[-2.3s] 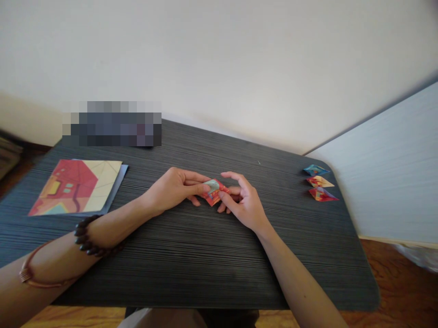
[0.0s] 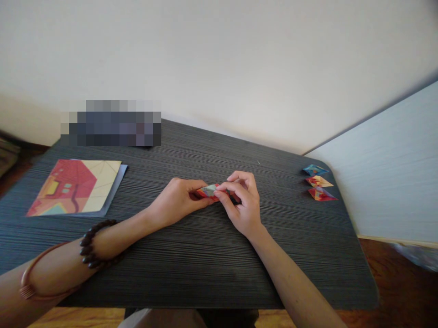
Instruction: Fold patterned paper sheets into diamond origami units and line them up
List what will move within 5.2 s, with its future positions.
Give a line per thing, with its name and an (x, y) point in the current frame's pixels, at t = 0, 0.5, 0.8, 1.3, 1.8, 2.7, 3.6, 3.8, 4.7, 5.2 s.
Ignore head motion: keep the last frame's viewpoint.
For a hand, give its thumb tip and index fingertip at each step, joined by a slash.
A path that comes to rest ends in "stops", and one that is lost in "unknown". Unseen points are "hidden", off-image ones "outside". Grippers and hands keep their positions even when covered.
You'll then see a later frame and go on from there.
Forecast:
left hand: (217, 199)/(211, 201) (216, 198)/(212, 201) (216, 199)/(211, 202) (214, 201)/(208, 205) (218, 204)/(208, 208) (217, 203)/(208, 209) (219, 199)/(214, 198) (216, 192)/(214, 191) (213, 187)/(212, 189) (213, 192)/(209, 196)

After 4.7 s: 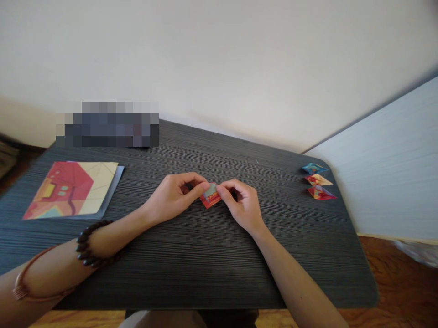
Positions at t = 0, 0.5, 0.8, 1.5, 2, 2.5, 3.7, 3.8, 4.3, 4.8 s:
red patterned origami paper: (211, 195) (209, 190) (213, 185) (211, 189) (211, 191) (211, 190) (211, 193) (211, 193) (210, 197) (210, 198)
left hand: (211, 187)/(210, 189) (211, 192)/(207, 196) (212, 202)/(212, 192) (204, 195)/(205, 186) (205, 198)/(205, 191) (204, 195)/(205, 191) (204, 191)/(206, 190) (205, 191)/(207, 192) (206, 191)/(203, 191) (205, 192)/(200, 193)
right hand: (218, 189)/(216, 192) (219, 188)/(218, 187) (224, 185)/(223, 184) (218, 190)/(219, 184) (216, 205)/(214, 189) (218, 200)/(212, 190) (221, 185)/(219, 189) (223, 186)/(218, 189) (217, 188)/(220, 193) (214, 188)/(221, 195)

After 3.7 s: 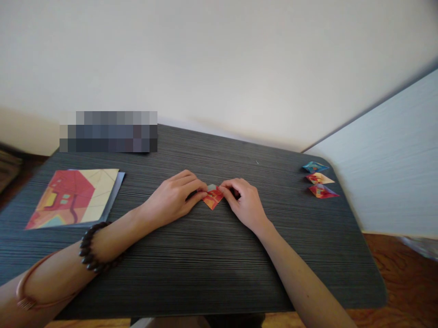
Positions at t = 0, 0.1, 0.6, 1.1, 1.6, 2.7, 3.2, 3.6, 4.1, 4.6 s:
right hand: (222, 188)/(220, 191) (223, 189)/(218, 192) (218, 191)/(220, 196) (215, 191)/(222, 197) (214, 192)/(223, 197) (224, 194)/(224, 189) (228, 196)/(223, 188) (215, 197)/(222, 189) (221, 196)/(222, 189) (216, 197)/(221, 189)

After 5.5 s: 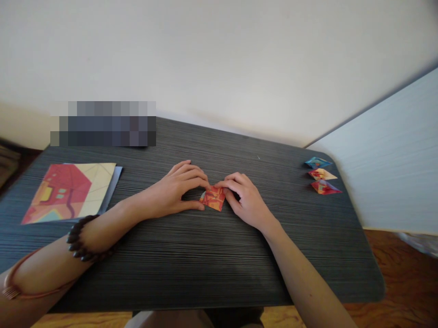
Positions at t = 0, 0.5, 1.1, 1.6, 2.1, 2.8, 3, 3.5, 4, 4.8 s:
red patterned origami paper: (214, 197) (214, 183) (211, 196) (212, 199) (210, 201) (211, 200) (211, 199) (211, 199) (207, 198) (210, 196)
left hand: (204, 208)/(210, 191) (199, 185)/(207, 179) (207, 196)/(209, 190) (204, 196)/(212, 194) (198, 198)/(209, 201) (205, 202)/(204, 201) (211, 202)/(202, 200) (211, 203)/(201, 200) (211, 203)/(207, 192) (209, 195)/(210, 196)
right hand: (226, 190)/(215, 188) (221, 190)/(216, 189) (216, 195)/(218, 193) (221, 195)/(214, 192) (224, 202)/(210, 200) (223, 205)/(210, 201) (221, 201)/(214, 200) (224, 195)/(218, 189) (219, 196)/(218, 188) (218, 196)/(215, 198)

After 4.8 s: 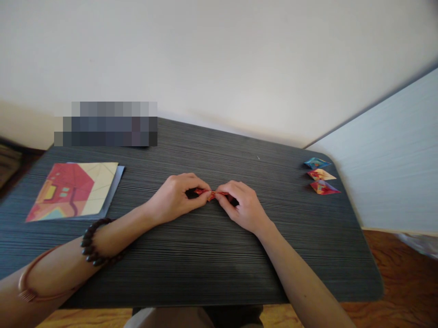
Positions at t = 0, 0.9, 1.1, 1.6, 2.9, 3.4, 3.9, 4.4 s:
left hand: (209, 194)/(211, 195) (204, 197)/(216, 192) (211, 198)/(213, 194) (207, 188)/(212, 199) (212, 194)/(218, 191) (211, 190)/(213, 201) (212, 195)/(212, 202) (208, 196)/(221, 198)
right hand: (218, 196)/(215, 197) (220, 194)/(219, 197) (218, 194)/(218, 195) (222, 191)/(224, 208) (224, 189)/(224, 201) (220, 194)/(219, 202) (218, 197)/(218, 204) (222, 194)/(226, 208)

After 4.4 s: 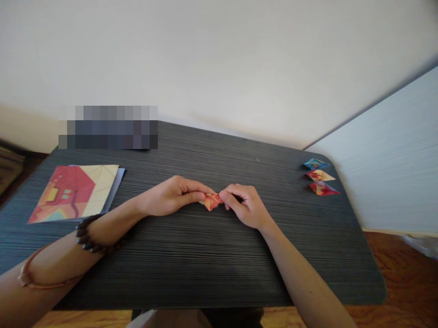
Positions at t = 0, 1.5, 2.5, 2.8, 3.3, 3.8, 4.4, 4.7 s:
red patterned origami paper: (211, 200) (212, 185) (213, 191) (212, 190) (215, 185) (211, 189) stops
left hand: (207, 197)/(220, 199) (212, 186)/(210, 181) (211, 186)/(213, 181) (211, 187)/(213, 180) (212, 184)/(215, 178) (210, 188)/(212, 180) stops
right hand: (221, 195)/(226, 209) (213, 200)/(216, 198) (217, 194)/(218, 198) (216, 195)/(216, 198) (220, 190)/(218, 192) (216, 194)/(217, 197) (218, 192)/(219, 188) (221, 190)/(218, 186)

